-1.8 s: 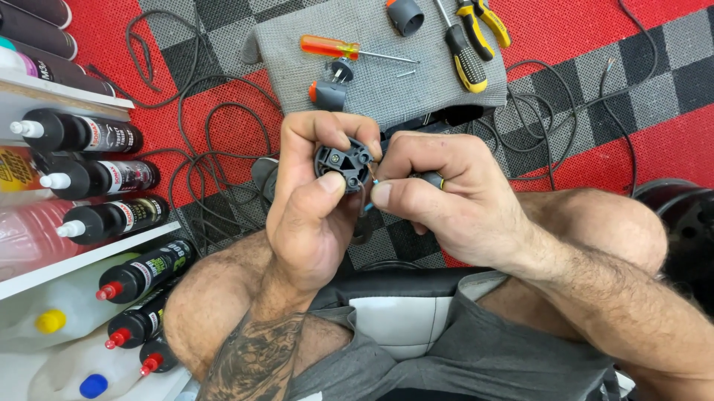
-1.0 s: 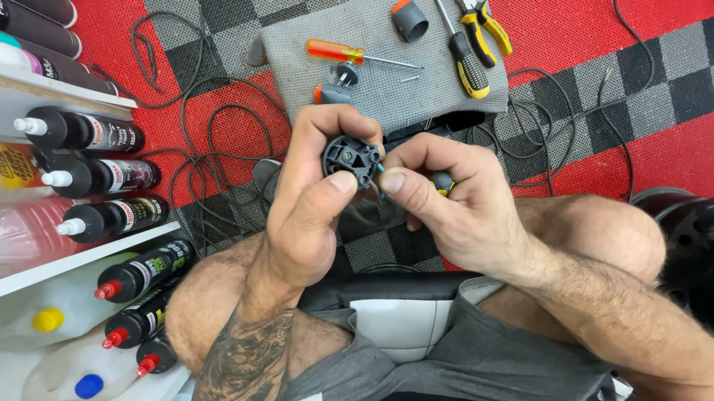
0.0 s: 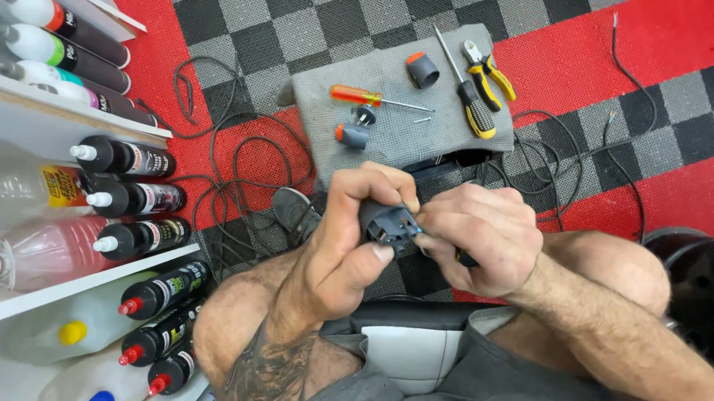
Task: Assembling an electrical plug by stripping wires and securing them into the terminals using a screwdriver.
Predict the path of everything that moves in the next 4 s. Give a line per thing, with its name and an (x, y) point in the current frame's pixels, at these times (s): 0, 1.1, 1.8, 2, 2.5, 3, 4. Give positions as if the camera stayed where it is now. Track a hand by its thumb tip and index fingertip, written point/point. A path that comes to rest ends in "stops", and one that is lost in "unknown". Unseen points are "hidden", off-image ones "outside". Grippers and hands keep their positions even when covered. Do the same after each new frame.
dark grey round plug terminal body: (389, 224) (386, 179) (380, 182) (377, 183) (398, 196) (401, 206) (399, 179)
yellow and black screwdriver with long black shaft: (466, 256) (451, 208) (457, 194) (452, 199) (471, 191) stops
long dark power cable with blue wire end: (422, 239) (404, 211) (407, 203) (405, 204) (423, 205) (423, 213) (419, 202)
left hand: (386, 245)/(392, 202) (395, 199)/(386, 190) (390, 190)/(378, 187) (394, 192)/(381, 184) (394, 221)/(407, 179) (399, 222)/(410, 198) (404, 200)/(408, 152)
right hand: (426, 238)/(421, 226) (412, 199)/(419, 200) (409, 204)/(408, 207) (407, 204)/(409, 209) (426, 202)/(425, 215) (426, 213)/(429, 229) (423, 206)/(435, 193)

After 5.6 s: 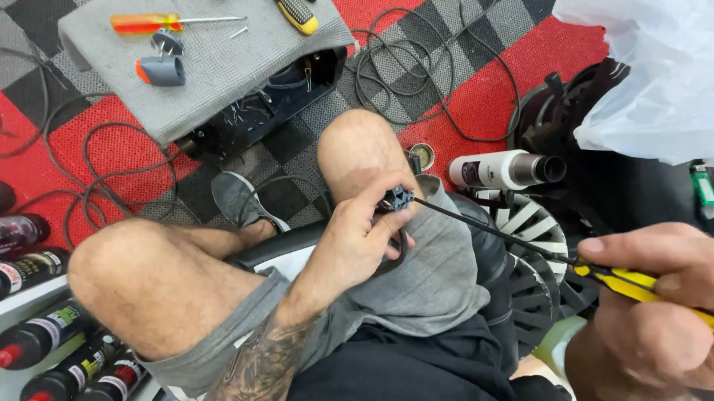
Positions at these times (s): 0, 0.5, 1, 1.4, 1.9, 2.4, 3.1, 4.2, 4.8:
dark grey round plug terminal body: (397, 199) (389, 198) (390, 207) (396, 220) (399, 232) (400, 230) (388, 220) (398, 220) (402, 219)
yellow and black screwdriver with long black shaft: (580, 266) (573, 257) (595, 265) (589, 296) (605, 304) (611, 277) (590, 331) (531, 286) (556, 281)
long dark power cable with blue wire end: (402, 243) (393, 242) (316, 221) (320, 222) (321, 225) (329, 222) (319, 222) (321, 226) (318, 230)
left hand: (411, 210)/(418, 193) (403, 208)/(412, 197) (397, 228)/(406, 200) (417, 227)/(408, 210) (409, 233)/(408, 208) (414, 236)/(411, 209) (392, 230)/(397, 211) (400, 234)/(406, 209) (404, 231)/(406, 209)
right hand: (662, 244)/(650, 312) (674, 242)/(593, 245) (638, 311)/(612, 316) (585, 331)/(626, 304) (605, 332)/(634, 307) (661, 249)/(659, 264) (624, 307)/(595, 291) (547, 303)/(546, 288) (553, 295)/(566, 261)

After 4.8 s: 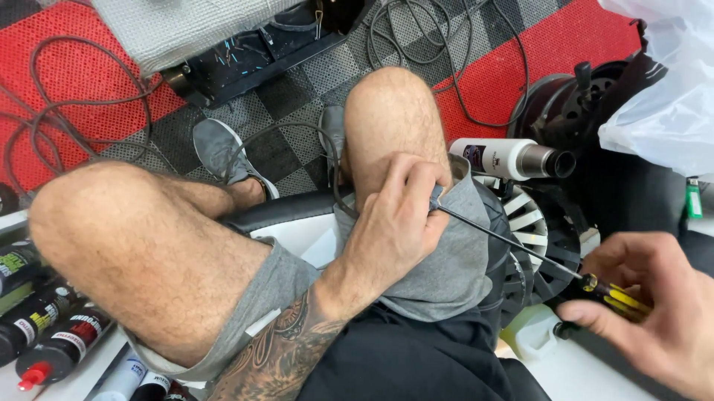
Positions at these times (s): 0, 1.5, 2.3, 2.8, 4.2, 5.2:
yellow and black screwdriver with long black shaft: (580, 280) (566, 267) (554, 254) (548, 258) (567, 280) (577, 267)
left hand: (434, 211)/(444, 187) (434, 213)/(444, 187) (430, 214)/(434, 187) (425, 213)/(434, 183) (436, 213)/(442, 194) (439, 197)/(435, 189)
right hand: (576, 293)/(594, 261) (593, 273)/(578, 255) (577, 288)/(573, 256) (564, 280)/(563, 255) (580, 310)/(581, 278) (586, 285)/(595, 271)

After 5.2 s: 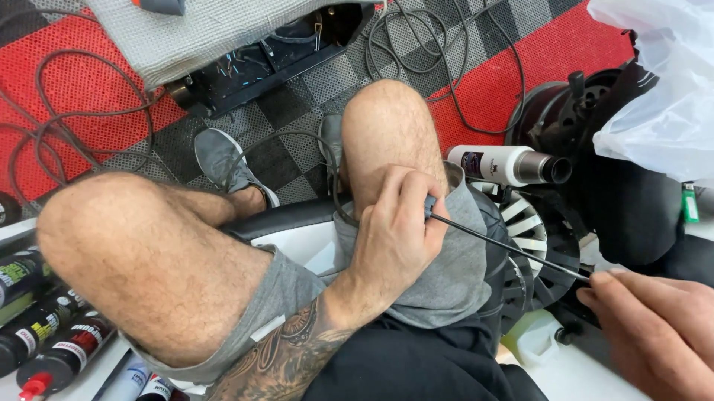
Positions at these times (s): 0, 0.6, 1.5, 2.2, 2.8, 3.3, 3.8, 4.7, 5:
dark grey round plug terminal body: (430, 207) (429, 207) (424, 205) (427, 205) (427, 207) (349, 167) (279, 42) outside outside
yellow and black screwdriver with long black shaft: (575, 275) (583, 284) (579, 284) (552, 280) (547, 275) hidden hidden hidden hidden
long dark power cable with blue wire end: (338, 208) (339, 206) (336, 206) (335, 206) (333, 210) (271, 135) (285, 88) outside outside
left hand: (438, 207)/(433, 199) (435, 208)/(433, 198) (434, 208)/(430, 198) (428, 207)/(429, 198) (426, 204)/(429, 197) (338, 218)/(384, 139) (270, 75)/outside outside outside
right hand: (584, 292)/(592, 279) (602, 296)/(611, 255) (564, 308)/(567, 273) (567, 289)/(561, 298) (558, 287)/(565, 299) (439, 325)/(444, 297) (331, 54)/(280, 30) outside outside

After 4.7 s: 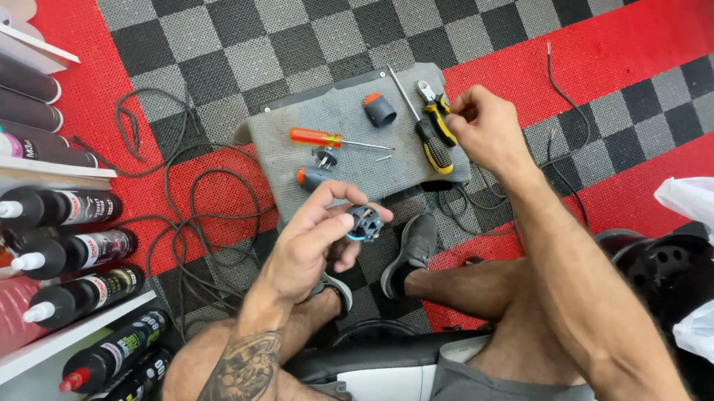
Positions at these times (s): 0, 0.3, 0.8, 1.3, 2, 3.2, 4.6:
dark grey round plug terminal body: (364, 223) (359, 213) (333, 182) (340, 180) (344, 180) (317, 173) (335, 163)
yellow and black cutting pliers: (437, 110) (438, 106) (432, 128) (386, 203) (387, 201) (360, 190) (380, 193)
long dark power cable with blue wire end: (350, 238) (351, 234) (315, 201) hidden hidden hidden (326, 211)
left hand: (351, 221)/(365, 203) (348, 221)/(364, 194) (343, 196)/(342, 165) (341, 189)/(350, 162) (339, 188)/(350, 159) (319, 182)/(317, 147) (335, 176)/(329, 138)
right hand: (445, 131)/(449, 117) (439, 124)/(448, 104) (424, 161)/(413, 139) (403, 231)/(381, 190) (402, 236)/(380, 190) (351, 206)/(363, 196) (386, 217)/(376, 199)

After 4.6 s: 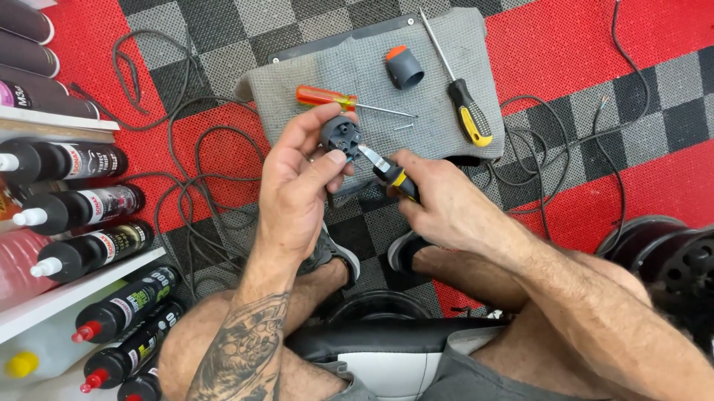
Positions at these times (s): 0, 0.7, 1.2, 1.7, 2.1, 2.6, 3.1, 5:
dark grey round plug terminal body: (341, 137) (318, 133) (311, 133) (299, 134) (305, 139) (250, 127) (300, 139) hidden
yellow and black cutting pliers: (394, 176) (369, 169) (411, 117) (411, 106) (393, 122) (393, 122) (393, 122) hidden
long dark power cable with blue wire end: (328, 195) (318, 197) (318, 197) (315, 196) (327, 192) (341, 173) (357, 185) (322, 224)
left hand: (341, 155)/(336, 106) (323, 150)/(311, 106) (311, 146)/(298, 105) (299, 147)/(290, 104) (283, 145)/(291, 107) (263, 147)/(236, 97) (295, 156)/(294, 100) (237, 250)/(219, 253)
right hand: (400, 201)/(390, 180) (351, 185)/(367, 179) (400, 145)/(418, 143) (399, 134)/(427, 119) (377, 172)/(373, 133) (345, 221)/(367, 215) (351, 225)/(361, 227) unknown

